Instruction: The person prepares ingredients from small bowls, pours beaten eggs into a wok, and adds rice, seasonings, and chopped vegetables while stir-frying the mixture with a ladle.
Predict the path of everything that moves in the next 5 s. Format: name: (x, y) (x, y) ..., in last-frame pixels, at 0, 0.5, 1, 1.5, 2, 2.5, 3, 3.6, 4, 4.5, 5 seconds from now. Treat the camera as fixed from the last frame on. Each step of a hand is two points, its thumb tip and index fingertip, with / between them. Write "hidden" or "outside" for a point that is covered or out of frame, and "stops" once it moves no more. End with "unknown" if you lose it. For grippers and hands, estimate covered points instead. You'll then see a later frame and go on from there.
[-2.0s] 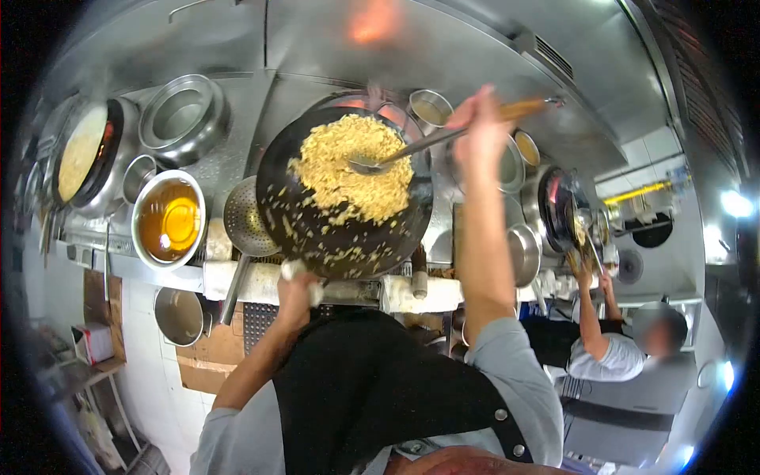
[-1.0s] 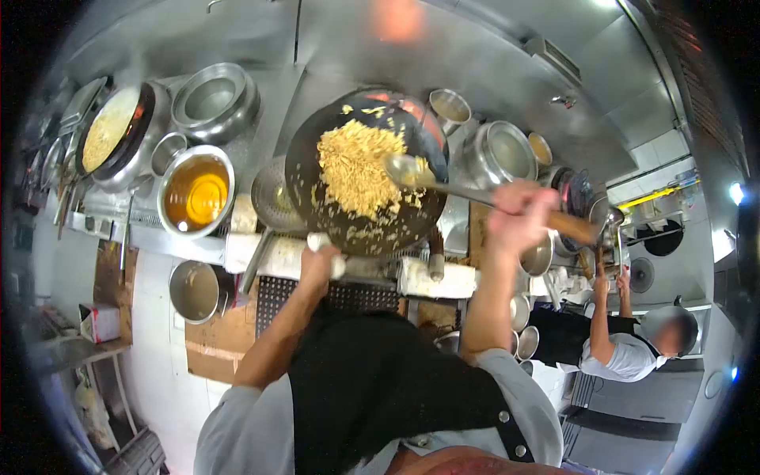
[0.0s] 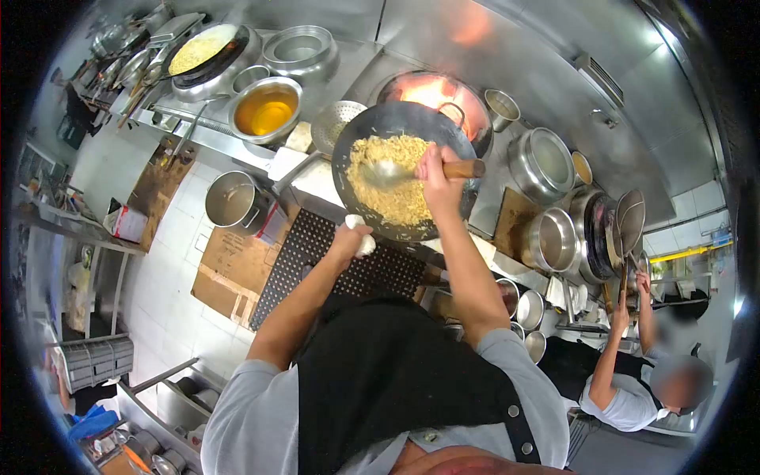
metal ladle with wooden handle: (419, 172) (431, 165) (410, 209) (416, 247) stops
white cloth: (360, 233) (322, 250) (243, 268) (275, 318) (316, 369) (320, 373) (295, 330) (286, 326) (260, 285) (222, 256) (241, 249)
steel bowl of chopped meat: hidden hidden hidden hidden outside outside outside outside outside outside (482, 407)
left hand: (369, 225)/(368, 227) (328, 242)/(332, 241) (253, 270)/(252, 269) (270, 263)/(265, 258) (308, 371)/(311, 364) (310, 378)/(316, 371) (290, 336)/(296, 329) (280, 337)/(288, 327) (259, 298)/(265, 287) (229, 262)/(228, 255) (248, 253)/(245, 254)
right hand: (441, 152)/(434, 166) (451, 144)/(443, 159) (417, 214)/(410, 226) (358, 390)/(359, 397) outside/(268, 472) outside outside outside outside outside/(556, 474) (460, 432)/(465, 417)

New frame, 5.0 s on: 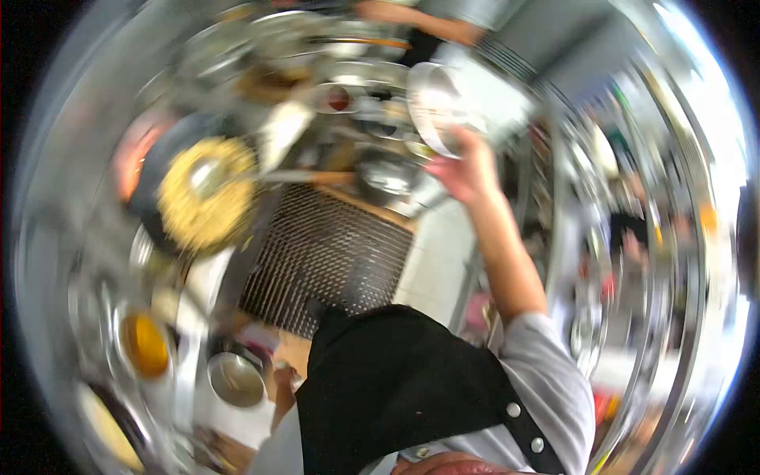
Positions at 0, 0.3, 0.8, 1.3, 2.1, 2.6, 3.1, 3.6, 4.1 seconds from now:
metal ladle with wooden handle: (271, 177) (271, 177) (271, 177) (271, 177) (250, 194) (267, 196) stops
white cloth: (284, 369) (291, 318) (389, 294) (358, 293) (296, 288) (322, 301) (345, 312) (368, 322) (286, 387)
steel bowl of chopped meat: (437, 110) (560, 238) (587, 333) stops
steel bowl for chopped greens: (556, 371) (556, 371) (556, 371) (556, 371) (556, 371) (556, 371) (556, 371) (579, 360) (487, 92)
left hand: (287, 362)/(289, 365) (305, 325)/(302, 328) (394, 305)/(386, 293) (323, 339)/(314, 332) (304, 285)/(301, 283) (321, 301)/(313, 298) (344, 322)/(339, 312) (376, 332)/(367, 321) (295, 380)/(289, 381)
right hand: (460, 128)/(446, 126) (572, 256)/(562, 251) (592, 341)/(585, 337) (506, 249)/(499, 250) (304, 205)/(278, 185) (480, 239)/(483, 232) (556, 383)/(543, 385) (572, 368)/(571, 366) (489, 119)/(502, 102)

